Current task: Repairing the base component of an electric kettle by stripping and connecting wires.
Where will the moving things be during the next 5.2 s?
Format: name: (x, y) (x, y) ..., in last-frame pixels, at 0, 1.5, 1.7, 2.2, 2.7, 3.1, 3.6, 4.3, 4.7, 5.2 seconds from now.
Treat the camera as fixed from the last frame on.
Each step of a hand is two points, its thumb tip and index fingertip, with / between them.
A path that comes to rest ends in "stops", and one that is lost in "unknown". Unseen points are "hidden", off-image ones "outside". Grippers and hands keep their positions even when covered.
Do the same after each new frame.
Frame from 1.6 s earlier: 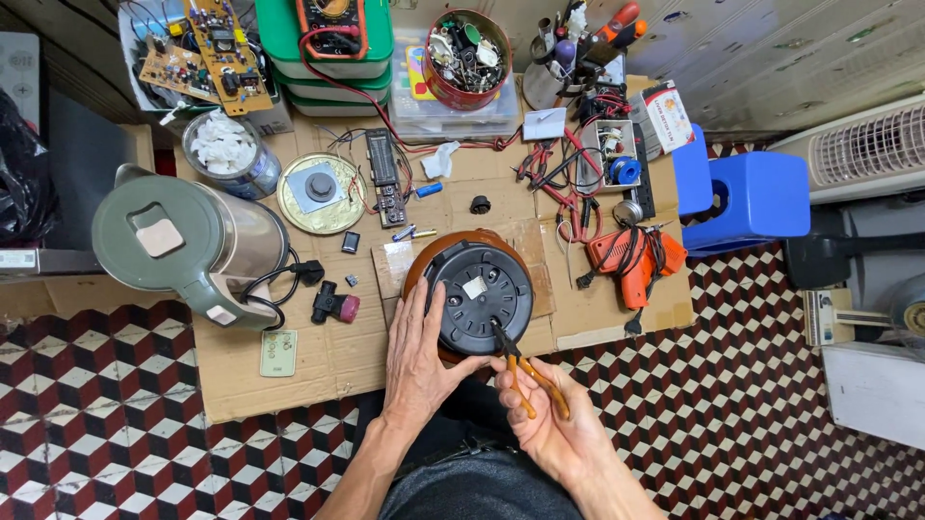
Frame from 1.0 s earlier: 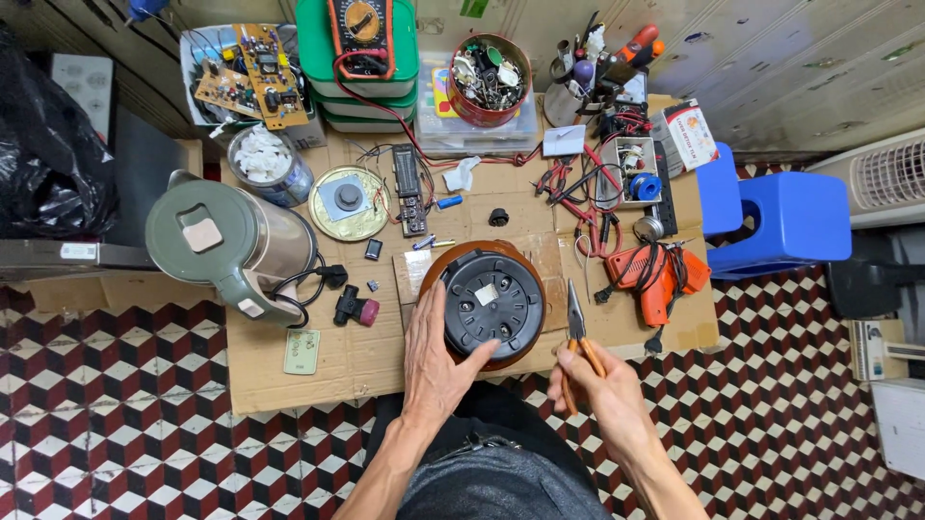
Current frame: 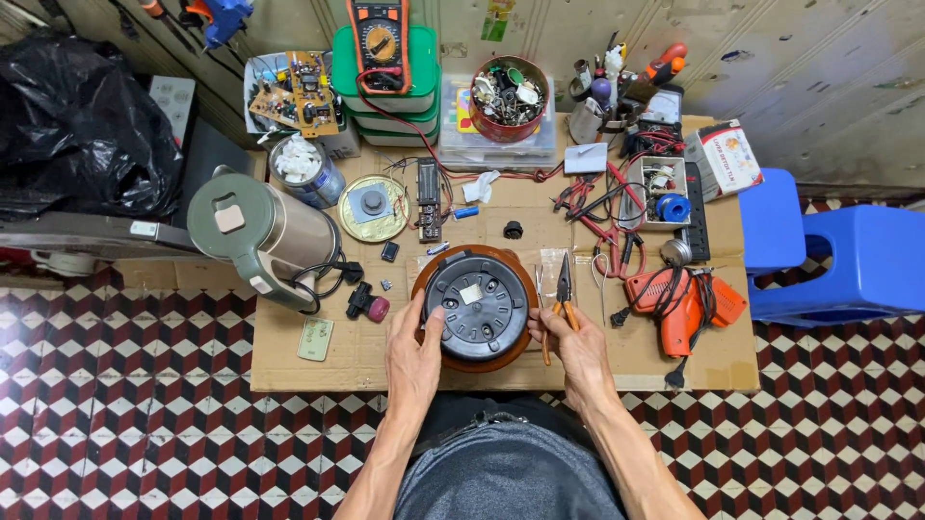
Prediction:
orange-handled needle-nose pliers: (562, 303) (540, 279) (541, 276) (535, 267) (505, 328) (487, 290) (475, 301) (476, 313) (512, 330) (528, 329)
brown electric kettle with black base: (476, 306) (468, 306) (466, 301) (463, 305) (457, 306) stops
left hand: (446, 317)/(417, 292) (417, 344)/(415, 329) (422, 345)/(421, 329) (445, 344)/(416, 321) (451, 339)/(404, 308) stops
right hand: (543, 311)/(537, 310) (525, 291)/(519, 288) (528, 285)/(519, 283) (525, 276)/(517, 273) (506, 330)/(518, 347) (484, 297)/(516, 303) (468, 299)/(499, 308) (477, 307)/(497, 333) (511, 327)/(533, 358) (527, 326)/(553, 346)

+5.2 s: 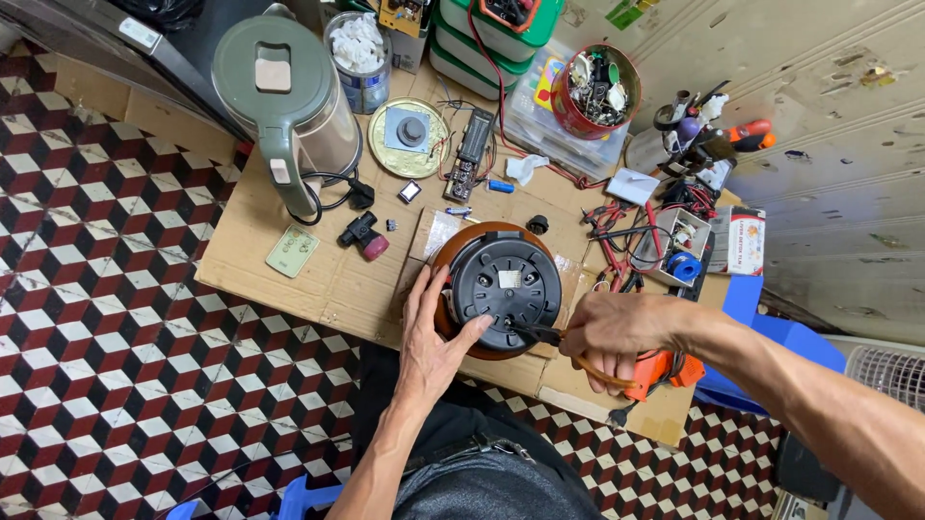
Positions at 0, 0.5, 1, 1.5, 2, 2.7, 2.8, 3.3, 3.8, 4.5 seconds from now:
orange-handled needle-nose pliers: (567, 345) (561, 342) (542, 361) (576, 322) (581, 302) (580, 290) (578, 291) (552, 323) (541, 330) (493, 313)
left hand: (489, 325)/(444, 267) (489, 324)/(444, 266) (490, 325)/(446, 267) (491, 326)/(448, 268) (492, 326)/(448, 267) (492, 324)/(448, 264) (492, 323)/(448, 262) (483, 328)/(456, 255) (475, 331)/(459, 256) (445, 337)/(454, 259)
right hand: (568, 342)/(586, 371) (556, 337)/(592, 374) (546, 352)/(546, 384) (583, 316)/(585, 352) (585, 300)/(597, 334) (590, 293)/(612, 325) (588, 293)/(609, 327) (563, 316)/(555, 364) (551, 327)/(538, 351) (504, 324)/(480, 312)

